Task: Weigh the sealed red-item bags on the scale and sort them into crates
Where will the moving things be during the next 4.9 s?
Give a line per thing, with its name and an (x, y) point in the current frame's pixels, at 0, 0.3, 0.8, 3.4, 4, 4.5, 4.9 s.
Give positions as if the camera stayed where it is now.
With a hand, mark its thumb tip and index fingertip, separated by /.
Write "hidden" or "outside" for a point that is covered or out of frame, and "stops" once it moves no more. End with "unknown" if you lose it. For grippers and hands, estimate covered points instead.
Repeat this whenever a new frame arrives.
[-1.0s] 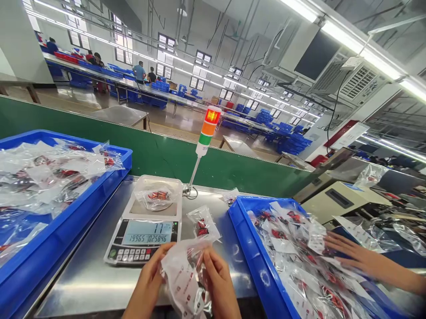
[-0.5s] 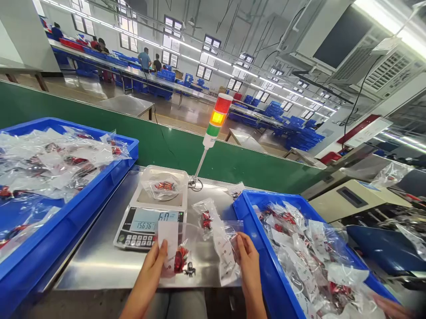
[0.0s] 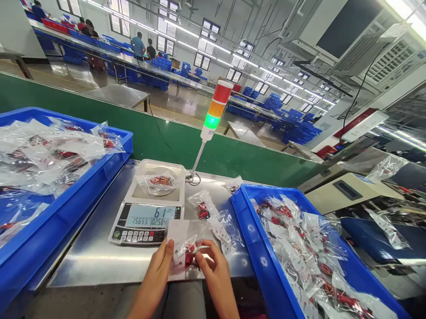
sealed bag of red parts: (184, 251) (181, 245) (181, 245) hidden hidden hidden (203, 259)
left hand: (172, 238)/(175, 240) (171, 233)/(170, 251) (162, 231)/(162, 243) unknown
right hand: (199, 250)/(195, 246) (205, 240)/(200, 254) (189, 255)/(187, 258) (371, 259)/(373, 257) outside outside (212, 255)/(206, 250)

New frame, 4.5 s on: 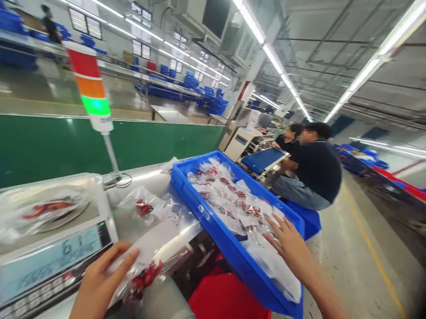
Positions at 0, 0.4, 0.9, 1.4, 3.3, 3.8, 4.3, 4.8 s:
sealed bag of red parts: hidden (97, 287) (84, 302) (92, 305) hidden hidden hidden hidden
sealed bag of red parts: (172, 211) (172, 211) (172, 211) (172, 211) (172, 211) (172, 211) (172, 211) (43, 182)
sealed bag of red parts: hidden hidden hidden hidden (165, 196) (106, 225) (137, 208) (120, 187)
right hand: (258, 234)/(257, 220) (138, 251)/(141, 247) (143, 271)/(144, 237) (126, 263)/(136, 271) (171, 191)/(176, 188) (129, 198)/(132, 210) (151, 212)/(160, 208) (142, 188)/(148, 188)

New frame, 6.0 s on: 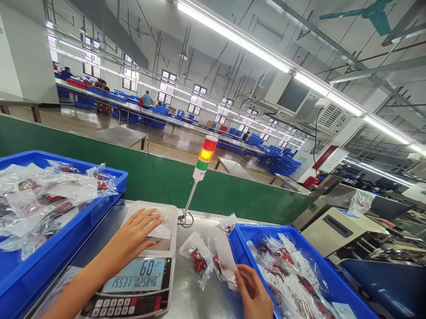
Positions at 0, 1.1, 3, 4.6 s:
sealed bag of red parts: (198, 258) (198, 256) (148, 221) (148, 221)
sealed bag of red parts: (224, 258) (145, 221) hidden hidden
left hand: (155, 237)/(163, 223) (118, 257)/(127, 243) (118, 246)/(124, 237) (216, 297)/(213, 278)
right hand: (236, 270)/(236, 270) (205, 274)/(206, 257) (271, 268)/(274, 267) unknown

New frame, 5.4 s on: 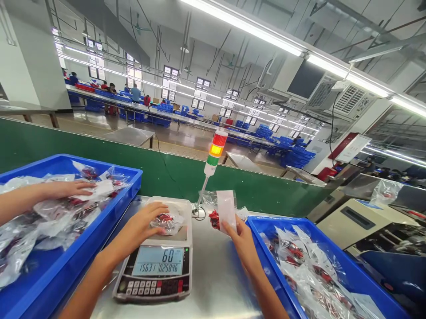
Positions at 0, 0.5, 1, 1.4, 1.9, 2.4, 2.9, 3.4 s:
sealed bag of red parts: (164, 219) (81, 189) hidden hidden hidden hidden hidden hidden
sealed bag of red parts: (220, 211) (168, 218) (171, 213) (171, 213) (171, 213) (171, 213) (168, 214) hidden
sealed bag of red parts: hidden hidden hidden hidden (252, 254) (204, 259) (216, 207) (168, 209)
left hand: (167, 221)/(172, 214) (72, 179)/(67, 180) (130, 228)/(131, 221) (144, 225)/(147, 221) (187, 246)/(184, 225) (200, 265)/(197, 268) (161, 199)/(163, 201) (66, 196)/(58, 191)
right hand: (222, 219)/(219, 214) (180, 214)/(177, 207) unknown

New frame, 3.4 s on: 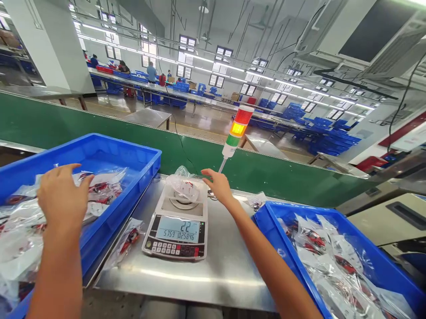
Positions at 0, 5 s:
left hand: (97, 167)/(91, 163) (190, 211)/(196, 197)
right hand: (205, 178)/(200, 173) (298, 236)/(296, 236)

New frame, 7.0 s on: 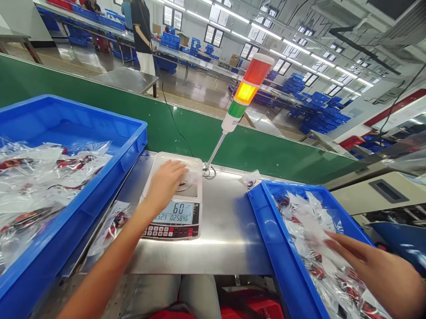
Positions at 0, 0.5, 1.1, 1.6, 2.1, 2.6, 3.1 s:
sealed bag of red parts: (112, 227) (112, 227) hidden hidden (113, 222) (118, 226) (175, 180)
sealed bag of red parts: (184, 177) (33, 163) hidden hidden hidden hidden hidden
sealed bag of red parts: hidden (177, 176) (175, 173) (175, 173) (171, 176) (41, 172) hidden
left hand: (181, 173)/(188, 169) (15, 147)/outside (138, 179)/(142, 171) (142, 179)/(146, 170) (113, 216)/(117, 205) (110, 243)/(113, 226) (159, 181)/(172, 167)

